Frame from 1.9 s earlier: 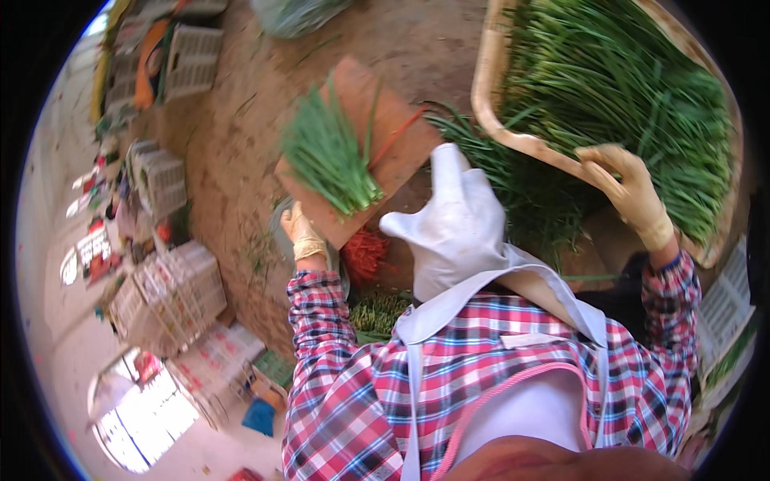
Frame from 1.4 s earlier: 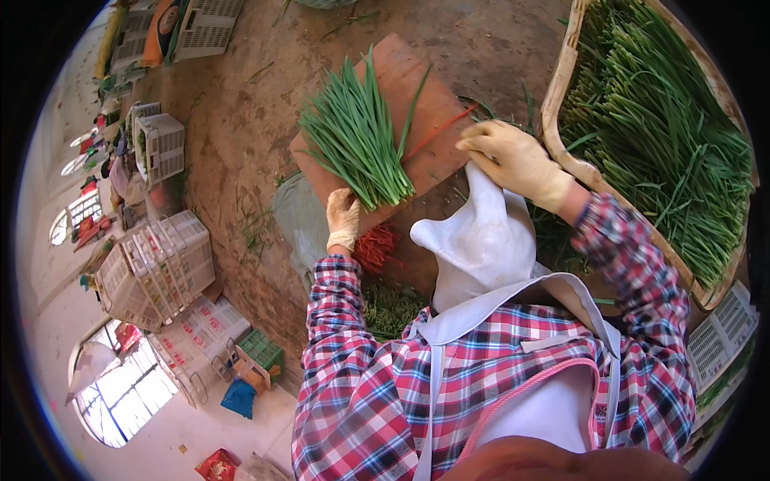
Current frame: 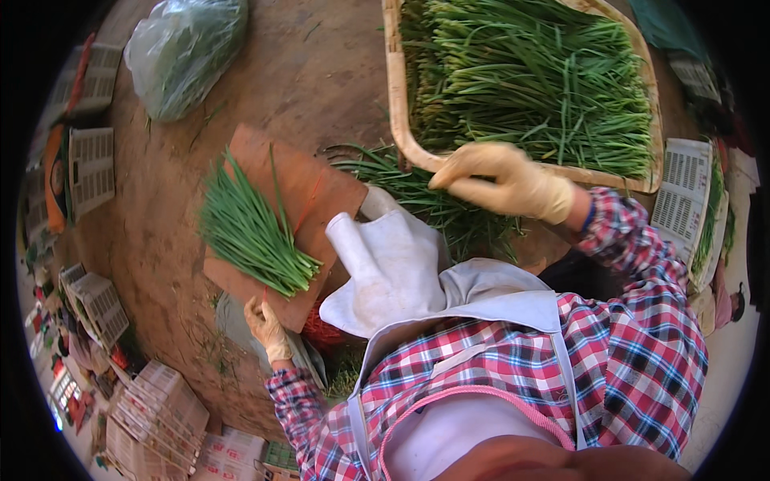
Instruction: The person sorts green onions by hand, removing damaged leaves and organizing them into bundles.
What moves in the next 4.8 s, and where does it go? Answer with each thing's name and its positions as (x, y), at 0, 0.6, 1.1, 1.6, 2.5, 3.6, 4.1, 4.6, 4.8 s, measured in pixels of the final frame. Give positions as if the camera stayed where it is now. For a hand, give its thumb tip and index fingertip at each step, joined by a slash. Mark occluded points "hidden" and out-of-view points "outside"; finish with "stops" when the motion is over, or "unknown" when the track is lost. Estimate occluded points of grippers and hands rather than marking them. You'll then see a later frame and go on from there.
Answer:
bunch of green onions: (529, 150) (498, 152) (487, 156) (495, 156) (538, 161) (429, 196) (377, 229) (372, 256) (381, 254)
left hand: (267, 301)/(257, 296) (273, 305)/(259, 298) (277, 297)/(264, 288) (258, 314)/(246, 306) (497, 220)/(479, 143) (395, 228)/(390, 175) (384, 287)/(402, 222) (368, 291)/(380, 267) (381, 293)/(391, 260)
right hand: (457, 187)/(445, 182) (480, 165)/(450, 133) (474, 172)/(447, 152) (486, 186)/(449, 152) (528, 142)/(498, 54) (416, 257)/(383, 190) (430, 234)/(406, 207) (474, 214)/(469, 192) (486, 221)/(486, 204)

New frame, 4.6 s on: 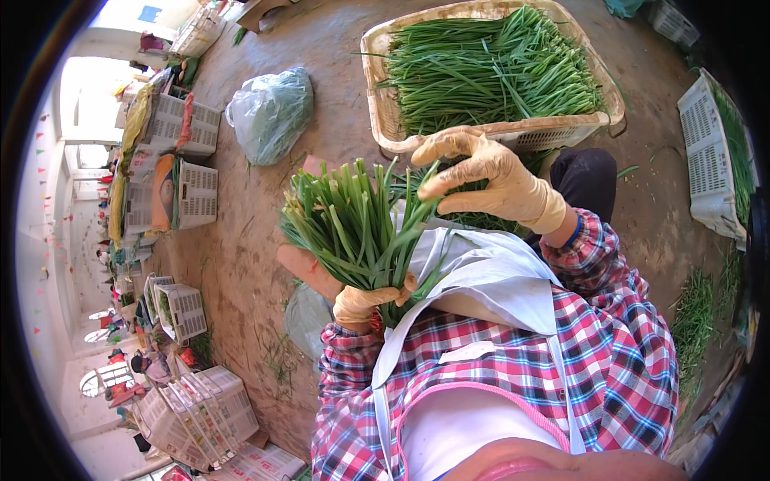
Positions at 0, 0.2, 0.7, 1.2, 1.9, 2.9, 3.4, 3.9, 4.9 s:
bunch of green onions: (361, 234) (366, 234) (363, 239) (363, 245) (388, 241) (365, 246) (371, 243) (373, 245) (366, 245)
left hand: (392, 294)/(407, 280) (401, 296)/(415, 274) (394, 295)/(403, 274) (395, 304)/(401, 280) (410, 285)/(419, 253) (391, 282)/(384, 259) (401, 292)/(394, 255) (398, 289)/(402, 262) (399, 292)/(389, 249)
right hand: (447, 216)/(431, 196) (454, 219)/(448, 204) (670, 76)/(652, 71) (455, 184)/(446, 176) (531, 79)/(520, 106) (613, 51)/(592, 53) (430, 192)/(415, 181) (458, 165)/(441, 162) (541, 85)/(529, 106)

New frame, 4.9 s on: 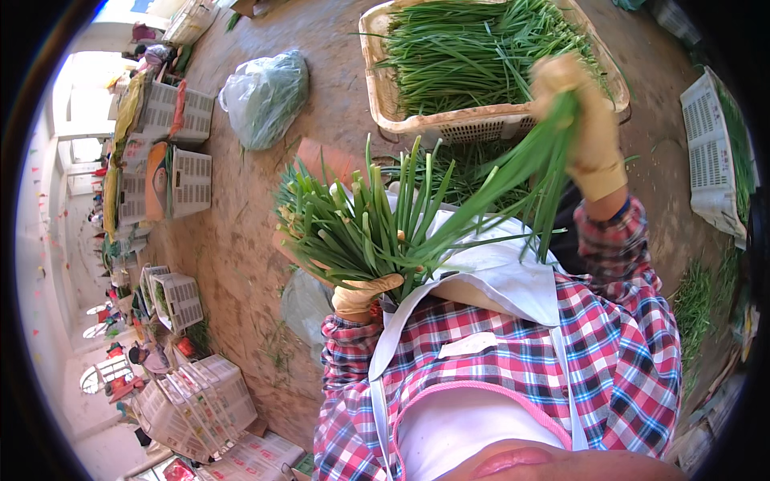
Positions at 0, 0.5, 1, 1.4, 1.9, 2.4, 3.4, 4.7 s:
bunch of green onions: (365, 234) (377, 229) (377, 224) (372, 234) (401, 228) (377, 233) (371, 253) (392, 208)
left hand: (399, 281)/(388, 237) (410, 274)/(402, 238) (409, 256)/(394, 219) (392, 260)/(389, 232) (416, 266)/(414, 234) (392, 261)/(384, 228) (390, 270)/(393, 252) (422, 264)/(425, 247)
right hand: (553, 71)/(540, 92) (429, 159)/(421, 169) (509, 105)/(484, 91) (480, 141)/(466, 153) (441, 180)/(432, 171) (620, 54)/(613, 73) (465, 160)/(453, 160) (426, 207)/(415, 193)

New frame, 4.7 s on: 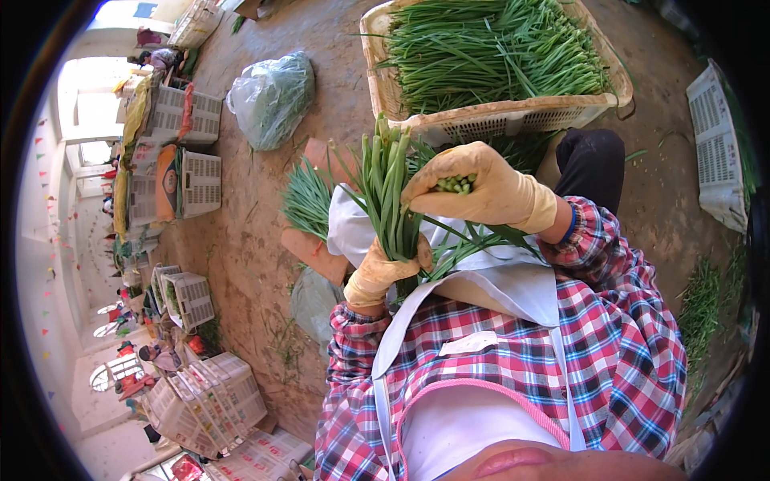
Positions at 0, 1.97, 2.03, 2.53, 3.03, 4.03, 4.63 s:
bunch of green onions: (392, 207) (407, 212) (405, 213) (411, 214) (413, 216) (397, 216) (380, 209)
left hand: (423, 261)/(427, 244) (428, 256)/(416, 227) (425, 257)/(413, 225) (431, 260)/(425, 229) (431, 262)/(421, 224) (413, 261)/(413, 234) (392, 257)/(406, 234)
right hand: (423, 206)/(412, 192) (436, 149)/(430, 149) (434, 149)/(429, 153) (446, 154)/(437, 165) (459, 176)/(451, 179) (431, 172)/(420, 169) (631, 34)/(627, 63)

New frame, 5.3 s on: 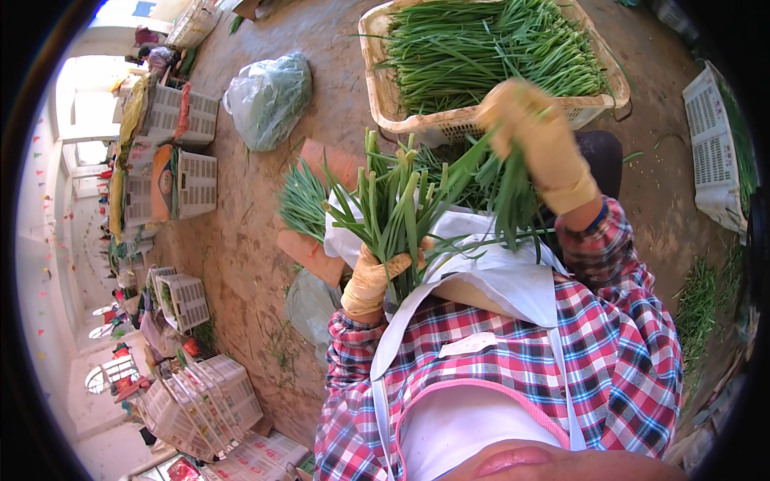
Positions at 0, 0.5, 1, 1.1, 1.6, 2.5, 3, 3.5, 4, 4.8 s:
bunch of green onions: (391, 219) (398, 212) (377, 212) (374, 210) (409, 213) (391, 216) (390, 218) (394, 218) (378, 218) (447, 212)
left hand: (408, 258)/(412, 227) (409, 251)/(412, 225) (391, 251)/(400, 230) (389, 247)/(399, 233) (412, 244)/(416, 223) (395, 234)/(404, 221) (398, 241)/(405, 223) (402, 247)/(413, 228) (385, 238)/(401, 212) (412, 231)/(426, 226)
right hand: (503, 97)/(494, 116) (444, 162)/(450, 169) (541, 68)/(535, 98) (560, 54)/(555, 80) (444, 164)/(440, 165) (444, 171)/(453, 181) (448, 185)/(435, 155) (457, 180)/(443, 150) (568, 64)/(555, 98) (433, 177)/(428, 162)

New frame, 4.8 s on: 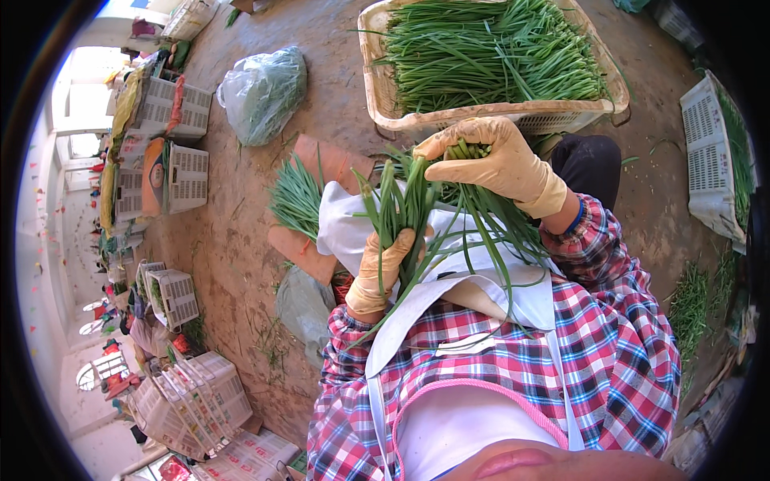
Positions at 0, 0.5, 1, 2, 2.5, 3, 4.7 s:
bunch of green onions: (445, 210) (460, 208) (521, 172) (509, 202) (470, 219) (539, 179) (413, 150)
left hand: (408, 229)/(422, 225) (416, 232)/(414, 204) (392, 223)/(384, 194) (397, 215)/(393, 190) (423, 218)/(423, 193) (432, 196)/(444, 181) (413, 183)/(460, 173)
right hand: (433, 174)/(428, 159) (429, 168)/(420, 159) (552, 74)/(542, 89) (482, 144)/(476, 136) (451, 178)/(441, 177) (541, 128)/(542, 120) (435, 255)/(420, 237)

